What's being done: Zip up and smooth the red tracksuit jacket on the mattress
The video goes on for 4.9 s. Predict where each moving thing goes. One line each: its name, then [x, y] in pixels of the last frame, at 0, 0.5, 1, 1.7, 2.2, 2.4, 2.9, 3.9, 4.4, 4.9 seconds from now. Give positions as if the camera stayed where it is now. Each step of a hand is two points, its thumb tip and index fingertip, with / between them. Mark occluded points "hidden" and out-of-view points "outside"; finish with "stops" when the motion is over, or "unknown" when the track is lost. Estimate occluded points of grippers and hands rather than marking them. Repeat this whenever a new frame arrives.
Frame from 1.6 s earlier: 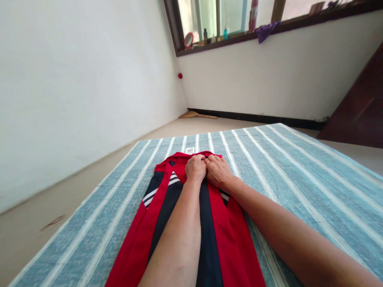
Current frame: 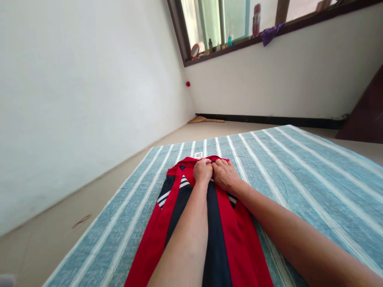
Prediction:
red and navy tracksuit jacket: [200, 223] [200, 222] [208, 222] [201, 234] [205, 230] [205, 233] [210, 238] [206, 227] stops
left hand: [210, 165]/[212, 162] [200, 131]/[198, 128] unknown

